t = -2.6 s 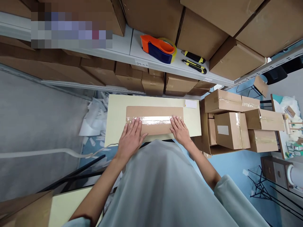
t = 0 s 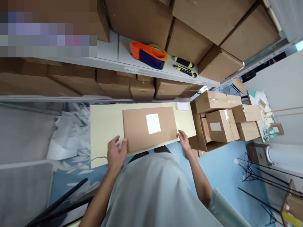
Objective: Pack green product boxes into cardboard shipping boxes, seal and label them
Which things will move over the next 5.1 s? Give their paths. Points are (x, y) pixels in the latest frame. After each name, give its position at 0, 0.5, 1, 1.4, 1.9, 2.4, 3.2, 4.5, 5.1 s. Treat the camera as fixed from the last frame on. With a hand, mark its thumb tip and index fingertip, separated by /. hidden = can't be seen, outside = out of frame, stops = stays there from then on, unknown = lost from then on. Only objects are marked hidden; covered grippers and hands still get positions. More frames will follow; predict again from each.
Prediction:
white adhesive label: (183, 106) (183, 106) (183, 106) (183, 106) (183, 106) (186, 105) (187, 109) (195, 116) (155, 123)
left hand: (125, 139)/(121, 135) (166, 125)/(165, 120) (184, 115)/(184, 112) (185, 113)/(184, 111) (185, 111)/(184, 109) (184, 109)/(183, 105) (183, 109)/(185, 105) (188, 120)/(187, 114) (141, 137)/(139, 130)
right hand: (178, 132)/(177, 131) (190, 126)/(189, 123) (179, 109)/(178, 106) (178, 108)/(176, 106) (178, 107)/(175, 108) (190, 106)/(189, 108) (190, 112)/(189, 113) (199, 117)/(198, 120) (166, 131)/(168, 133)

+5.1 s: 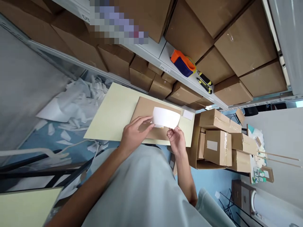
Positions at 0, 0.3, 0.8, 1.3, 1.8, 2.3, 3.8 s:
white adhesive label: (166, 118) (156, 120) (162, 120) (170, 119) (177, 119) (177, 122) (172, 128)
left hand: (152, 124)/(153, 118) (141, 126)/(142, 123) (150, 126)/(149, 125) (166, 123)/(162, 123) (181, 127)/(172, 126) (184, 127)/(175, 129) (170, 132)/(165, 134)
right hand: (174, 128)/(174, 131) (166, 131)/(167, 135) (173, 130)/(173, 133) (176, 128)/(176, 131) (178, 126)/(179, 129) (171, 128)/(169, 132) (184, 119)/(181, 121)

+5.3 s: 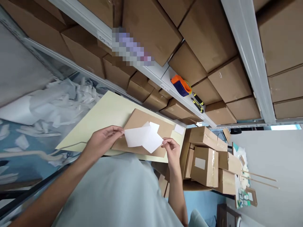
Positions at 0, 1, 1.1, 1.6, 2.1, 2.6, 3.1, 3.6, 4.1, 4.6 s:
white adhesive label: (152, 141) (139, 130) (140, 126) (153, 135) (157, 144) (156, 145) (150, 144) (153, 139) (152, 135) (152, 133)
white label backing paper: (135, 136) (35, 73) hidden hidden hidden hidden hidden hidden hidden hidden
left hand: (125, 133)/(123, 132) (53, 73)/(16, 54) (73, 78)/(46, 62) (149, 133)/(148, 137) (154, 145)/(148, 146) (155, 145)/(147, 147) unknown
right hand: (163, 142)/(162, 144) (146, 131)/(148, 136) (150, 130)/(151, 135) (148, 148)/(147, 150) (144, 161)/(142, 165) (162, 146)/(160, 147) (152, 152)/(151, 154) (158, 140)/(158, 143) (157, 136)/(156, 138) (157, 135)/(155, 137)

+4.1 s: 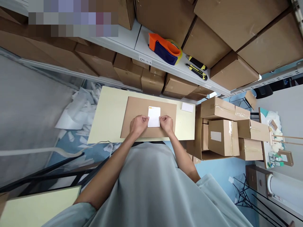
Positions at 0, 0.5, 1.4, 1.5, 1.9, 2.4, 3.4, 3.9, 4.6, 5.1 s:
flat taped cardboard box: (149, 118) (149, 118) (149, 118) (149, 118) (149, 118) (149, 118) (149, 118) (149, 118) (148, 120) (143, 114)
white adhesive label: (154, 117) (154, 116) (154, 116) (154, 116) (146, 114) stops
left hand: (147, 118)/(148, 120) (147, 116)/(147, 118) (148, 116)/(147, 118) (147, 116)/(146, 116) (152, 119)/(154, 110) (149, 119)/(150, 109) (151, 115)/(153, 107) (151, 120)/(153, 111) (126, 122)/(118, 112) (121, 118)/(117, 109)
right hand: (160, 117)/(159, 120) (160, 116)/(159, 119) (160, 118)/(159, 119) (161, 118)/(160, 119) (154, 118)/(156, 109) (155, 119)/(158, 110) (154, 116)/(156, 107) (153, 120)/(154, 111) (167, 124)/(174, 117) (163, 118)/(168, 111)

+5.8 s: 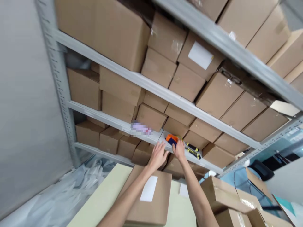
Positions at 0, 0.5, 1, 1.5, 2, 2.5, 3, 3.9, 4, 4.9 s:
orange and blue tape dispenser: (172, 140) (170, 139) (163, 173) (157, 196) (168, 210) (190, 215) outside outside outside outside
left hand: (166, 151)/(166, 143) (168, 154)/(170, 147) (155, 189)/(157, 186) (144, 204)/(146, 197) (151, 211)/(156, 201) outside/(184, 223) outside outside outside outside
right hand: (174, 145)/(177, 139) (172, 145)/(172, 141) (161, 182)/(159, 177) (150, 206)/(150, 202) outside/(164, 217) outside/(188, 226) outside outside outside outside

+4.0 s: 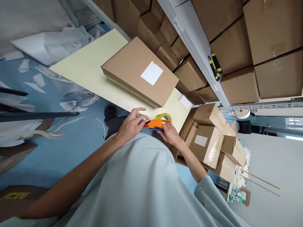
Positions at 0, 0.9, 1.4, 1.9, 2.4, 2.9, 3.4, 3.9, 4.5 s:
flat taped cardboard box: (142, 72) (142, 72) (142, 72) (142, 72) (143, 73) (146, 75) (146, 75) (146, 79) (145, 79)
orange and blue tape dispenser: (159, 123) (171, 119) (171, 115) (171, 115) (161, 118) (157, 119) (167, 124) (165, 116) (161, 118)
left hand: (148, 120)/(149, 121) (139, 101)/(139, 102) (141, 99)/(142, 98) (153, 100)/(141, 97) (147, 96)/(140, 89) (177, 103)/(181, 99) (170, 103)/(177, 103) (157, 114)/(165, 114) (154, 115)/(160, 115)
right hand: (156, 132)/(158, 128) (169, 124)/(172, 123) (169, 119)/(171, 116) (169, 119)/(172, 118) (159, 123)/(161, 121) (148, 125)/(151, 124) (166, 130)/(167, 128) (164, 123)/(166, 120) (157, 124)/(161, 119)

